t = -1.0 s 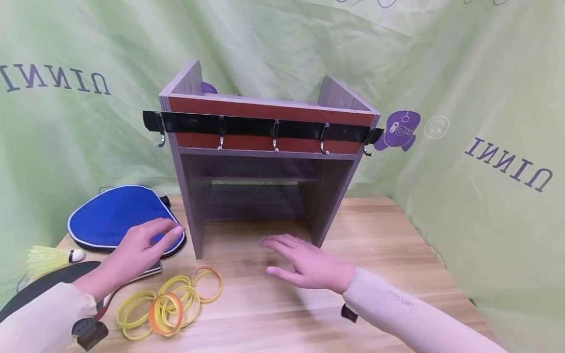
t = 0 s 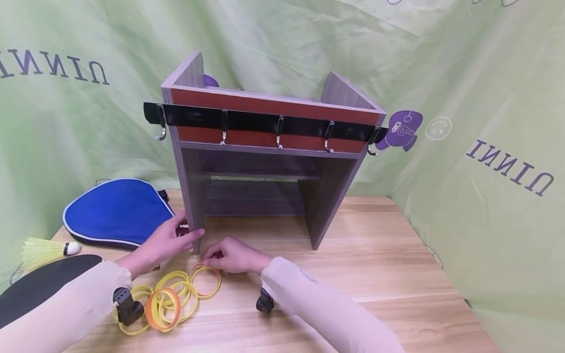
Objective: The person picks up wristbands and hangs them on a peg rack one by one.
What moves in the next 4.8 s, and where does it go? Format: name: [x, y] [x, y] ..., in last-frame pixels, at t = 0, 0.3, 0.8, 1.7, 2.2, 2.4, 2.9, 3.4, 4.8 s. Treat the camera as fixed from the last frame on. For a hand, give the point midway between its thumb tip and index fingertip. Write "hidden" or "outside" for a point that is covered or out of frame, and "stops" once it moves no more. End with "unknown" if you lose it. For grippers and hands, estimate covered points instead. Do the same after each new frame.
orange wristband: [206, 280] [207, 281] [210, 282] [194, 229] [158, 164] [163, 149] [162, 155] stops
right hand: [203, 267] [204, 270] [215, 268] [211, 220] [190, 170] [192, 161] [186, 166] [187, 172] [220, 276]

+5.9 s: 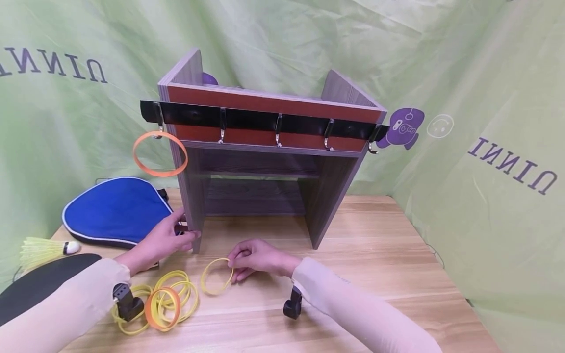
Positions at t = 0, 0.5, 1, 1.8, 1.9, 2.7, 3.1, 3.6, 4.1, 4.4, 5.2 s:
yellow wristband: [217, 277] [212, 230] [211, 175] [223, 157] stops
orange wristband: [162, 309] [162, 309] [162, 309] [162, 309] [162, 309] [162, 309] [162, 309] [163, 308] [165, 308] [171, 306] [191, 280]
right hand: [227, 268] [228, 225] [236, 181] [243, 169] [242, 170] [201, 247] [178, 292] [172, 306] [176, 305] [181, 300] [204, 272]

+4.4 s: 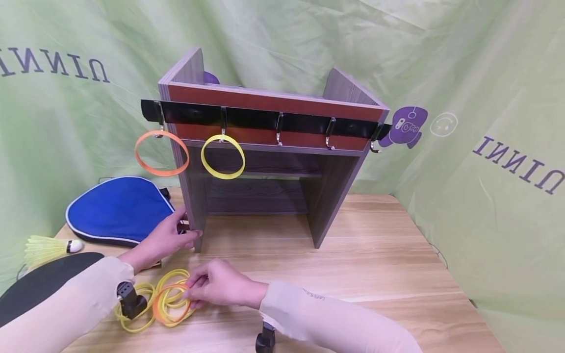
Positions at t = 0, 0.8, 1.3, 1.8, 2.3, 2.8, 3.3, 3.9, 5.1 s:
orange wristband: [172, 305] [192, 280] [226, 223] [269, 163] [279, 157] stops
right hand: [183, 300] [206, 272] [243, 222] [287, 172] [293, 171] [288, 175] [266, 194] [197, 277] [184, 298]

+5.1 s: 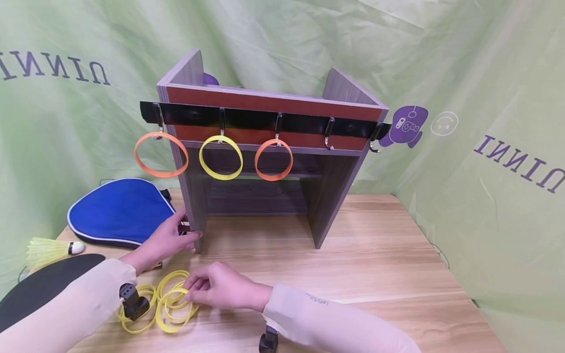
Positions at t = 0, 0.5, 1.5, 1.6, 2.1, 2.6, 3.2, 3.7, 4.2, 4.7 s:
yellow wristband: [175, 310] [185, 304] [286, 192] [296, 181] [329, 149] [324, 160] stops
right hand: [184, 298] [199, 296] [304, 195] [314, 186] [344, 159] [336, 168] [319, 182] [257, 239] [200, 280] [195, 289]

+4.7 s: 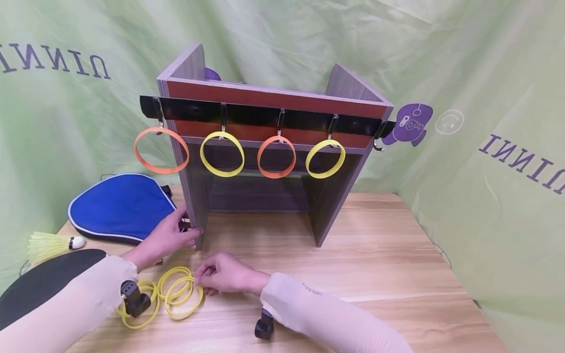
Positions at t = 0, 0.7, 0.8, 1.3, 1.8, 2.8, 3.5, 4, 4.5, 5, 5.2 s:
yellow wristband: [185, 297] [190, 296] [192, 295] [237, 271] [293, 235] [376, 156] [369, 162] stops
right hand: [195, 286] [203, 284] [207, 283] [250, 261] [309, 229] [391, 167] [375, 175] [331, 204] [247, 253] [198, 279] [194, 284]

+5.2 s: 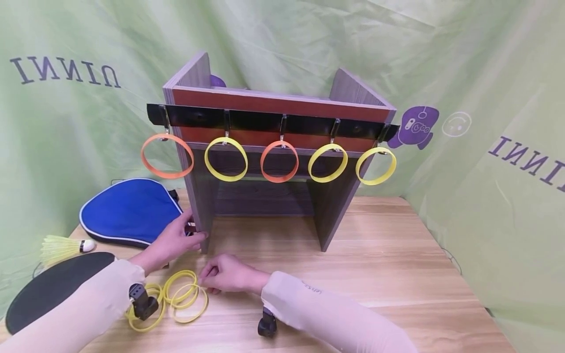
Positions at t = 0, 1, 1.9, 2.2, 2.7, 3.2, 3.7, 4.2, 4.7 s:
yellow wristband: [190, 303] [187, 313] [185, 234] [168, 208] [161, 153] [169, 157] stops
right hand: [199, 287] [196, 301] [207, 225] [196, 205] [186, 171] [186, 174] [180, 200] [195, 252] [194, 281]

